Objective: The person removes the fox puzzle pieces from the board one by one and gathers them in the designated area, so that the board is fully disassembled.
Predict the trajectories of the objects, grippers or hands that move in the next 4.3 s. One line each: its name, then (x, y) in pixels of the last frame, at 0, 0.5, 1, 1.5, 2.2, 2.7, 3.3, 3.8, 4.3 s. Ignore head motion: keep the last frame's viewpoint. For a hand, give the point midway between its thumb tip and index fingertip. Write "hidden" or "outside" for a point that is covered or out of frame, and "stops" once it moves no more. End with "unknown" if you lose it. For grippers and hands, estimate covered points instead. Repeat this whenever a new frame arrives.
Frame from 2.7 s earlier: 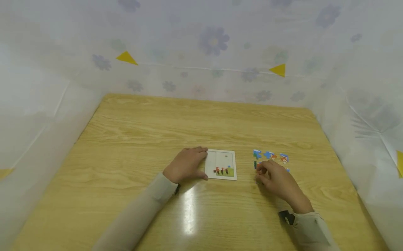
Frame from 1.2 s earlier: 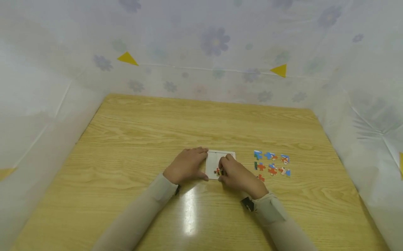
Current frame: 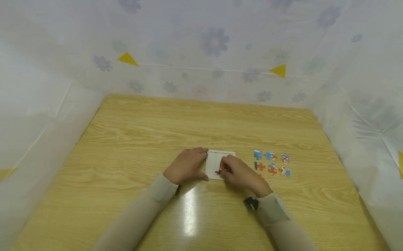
puzzle piece with fox legs: (221, 171) (263, 169) (273, 179) (272, 182) (271, 182) hidden hidden (278, 184) (278, 184)
right hand: (224, 172) (263, 172) (279, 179) (279, 183) (277, 181) (248, 169) (228, 170) (229, 173) (229, 169)

